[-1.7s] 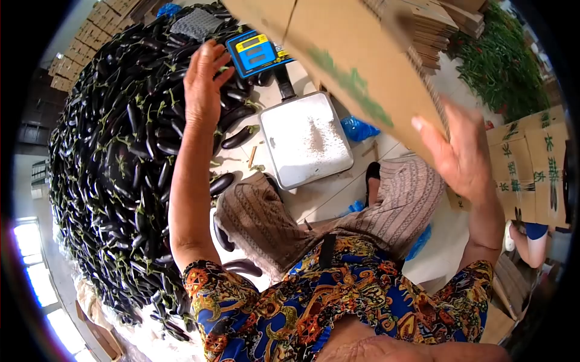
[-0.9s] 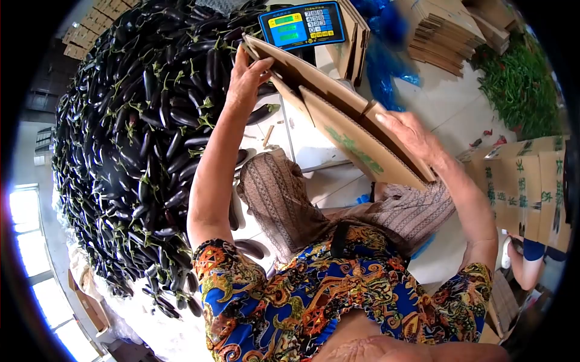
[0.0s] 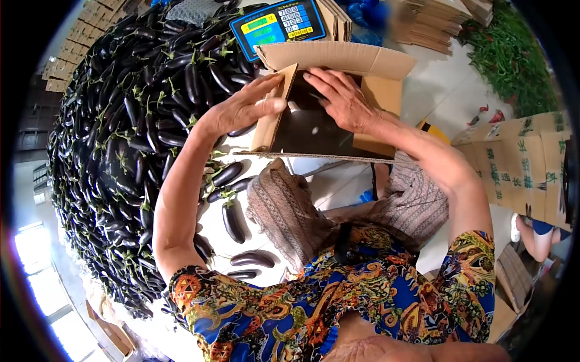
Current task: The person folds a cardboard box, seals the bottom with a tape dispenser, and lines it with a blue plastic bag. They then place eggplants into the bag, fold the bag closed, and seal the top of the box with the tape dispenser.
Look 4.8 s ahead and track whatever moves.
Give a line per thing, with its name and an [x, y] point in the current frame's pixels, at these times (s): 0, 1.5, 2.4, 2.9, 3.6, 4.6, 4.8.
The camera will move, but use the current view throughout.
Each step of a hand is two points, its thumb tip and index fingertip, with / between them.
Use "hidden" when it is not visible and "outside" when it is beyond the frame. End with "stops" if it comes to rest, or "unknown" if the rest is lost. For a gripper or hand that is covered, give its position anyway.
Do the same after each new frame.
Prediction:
cardboard box with green print: [326, 109] [321, 121] [322, 120] [331, 127] [319, 127] [330, 122] [321, 123]
yellow tape dispenser: [435, 134] [435, 134] [435, 134] [436, 135] [436, 136] [371, 71] [338, 88]
left hand: [282, 107]/[278, 76] [251, 96]/[252, 88] [271, 74]/[281, 76] [274, 82]/[278, 77] [256, 76]/[258, 78] [276, 82]/[280, 77] [277, 81]/[279, 75]
right hand: [323, 101]/[309, 75] [343, 131]/[340, 88] [343, 127]/[342, 93] [369, 83]/[367, 80] [444, 149]/[445, 138] [370, 118]/[377, 75] [349, 127]/[354, 80]

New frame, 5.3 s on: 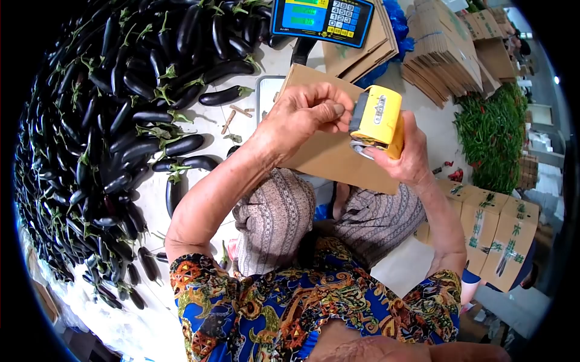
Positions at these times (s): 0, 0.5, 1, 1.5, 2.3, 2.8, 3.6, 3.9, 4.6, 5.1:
yellow tape dispenser: [377, 122] [376, 120] [384, 122] [375, 117] [380, 119] [415, 126] [419, 121] [429, 125] [422, 120] [402, 114]
left hand: [344, 97]/[348, 109] [338, 94]/[347, 111] [340, 97]/[340, 111] [338, 103]/[333, 113] [220, 72]/[223, 78] [307, 91]/[303, 87] [299, 95]/[299, 88] [315, 122]/[324, 116] [286, 73]/[287, 79] [260, 70]/[267, 75]
right hand: [369, 149]/[389, 120] [363, 150]/[385, 115] [366, 148]/[389, 113] [359, 147]/[384, 112] [371, 144]/[393, 114] [408, 146]/[429, 124] [413, 138]/[427, 117] [423, 135]/[434, 122] [418, 135]/[429, 122] [396, 132]/[411, 117]

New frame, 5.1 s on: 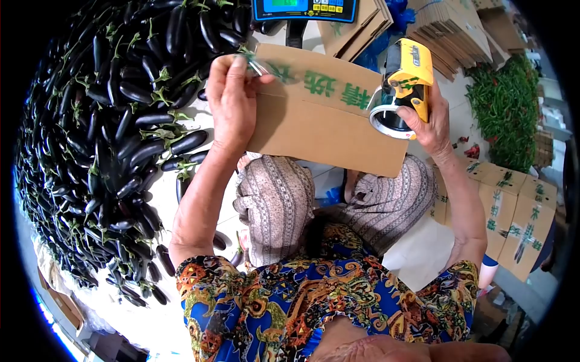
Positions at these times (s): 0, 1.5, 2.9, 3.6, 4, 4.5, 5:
cardboard box with green print: [324, 110] [324, 110] [324, 110] [324, 110] [324, 110] [322, 117] [308, 115]
yellow tape dispenser: [404, 88] [381, 83] [364, 89] [342, 90] [346, 93] [353, 95] [359, 99]
left hand: [238, 60]/[248, 63] [241, 51]/[247, 58] [202, 79]/[205, 86] [227, 84]/[228, 91] [254, 96]/[251, 99] [270, 80]/[269, 71] [289, 49]/[272, 29]
right hand: [396, 108]/[414, 90] [392, 108]/[405, 83] [377, 123]/[393, 83] [363, 128]/[377, 81] [367, 129]/[378, 84] [371, 128]/[383, 85] [378, 131]/[393, 90]

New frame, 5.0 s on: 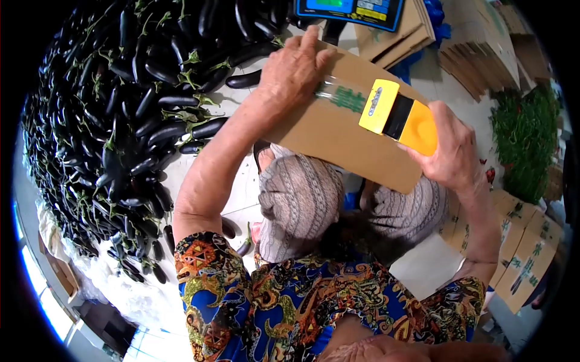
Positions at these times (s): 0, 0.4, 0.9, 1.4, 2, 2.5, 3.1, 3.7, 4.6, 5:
cardboard box with green print: [340, 118] [362, 119] [377, 119] [389, 118] [392, 117] [399, 114] [352, 108] [389, 145] [346, 108] [337, 108]
yellow tape dispenser: [399, 116] [444, 156] [430, 152] [408, 153] [392, 136] [420, 163] stops
left hand: [331, 51]/[315, 28] [318, 49]/[305, 31] [319, 47]/[306, 30] [321, 48]/[320, 37] [322, 45]/[319, 35] [330, 43]/[322, 31] [315, 33]/[280, 19] [270, 56]/[269, 66] [292, 91]/[299, 81] [286, 80]/[293, 85]
right hand: [407, 145]/[427, 109] [443, 171]/[461, 150] [425, 164]/[442, 145] [407, 161]/[419, 150] [396, 148]/[400, 135] [417, 145]/[426, 144] [369, 110]/[372, 102] [448, 157]/[446, 134] [407, 96]/[392, 101] [396, 102]/[396, 93]

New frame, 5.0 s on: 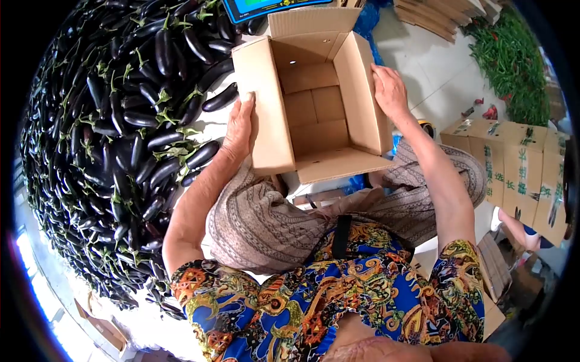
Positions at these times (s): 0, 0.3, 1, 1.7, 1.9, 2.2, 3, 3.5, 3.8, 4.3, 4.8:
cardboard box with green print: [313, 101] [324, 107] [326, 113] [317, 116] stops
blue plastic bag: [367, 32] [367, 32] [381, 50] [440, 37] [472, 57] [460, 104] [375, 89] [403, 90] [411, 95] [382, 130] [373, 127]
left hand: [247, 92]/[260, 94] [285, 99]/[277, 92] [283, 110]/[249, 90] [336, 46]/[326, 13] [426, 53]/outside [387, 39]/[387, 38] [343, 48]/[304, 3] [343, 60]/[334, 57] [434, 126]/[395, 82] [321, 63]/[326, 59] [366, 123]/[324, 95]
right hand: [375, 74]/[373, 65] [345, 78]/[358, 81] [395, 83]/[403, 73] [459, 37]/[452, 36] [488, 39]/[470, 26] [516, 132]/[491, 70] [507, 65]/[498, 50] [481, 63]/[466, 49] [440, 71]/[428, 63] [432, 97]/[428, 93] [426, 98]/[416, 97]

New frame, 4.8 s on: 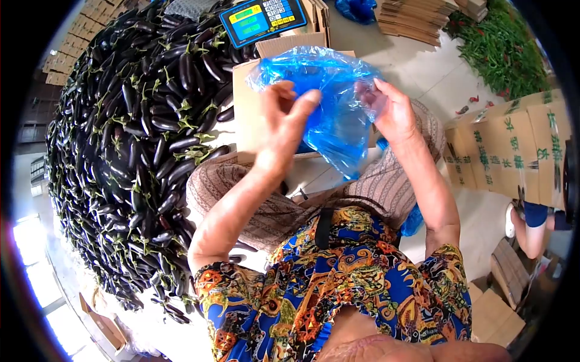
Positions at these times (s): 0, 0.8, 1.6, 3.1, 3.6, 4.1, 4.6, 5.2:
blue plastic bag: [326, 101] [305, 151] [287, 136] [309, 104] [295, 79] [298, 81] [306, 118] [316, 109]
left hand: [313, 94]/[291, 85] [207, 146]/[210, 141] [237, 138]/[237, 100] [245, 86]/[249, 86] [270, 117]/[257, 68] [258, 105]/[263, 103] [255, 190]/[264, 183] [238, 124]/[238, 121]
right hand: [377, 78]/[368, 79] [409, 132]/[402, 125] [383, 137]/[378, 121] [372, 60]/[373, 59] [342, 75]/[335, 36] [329, 72]/[318, 53] [390, 170]/[385, 169] [400, 163]/[398, 162]

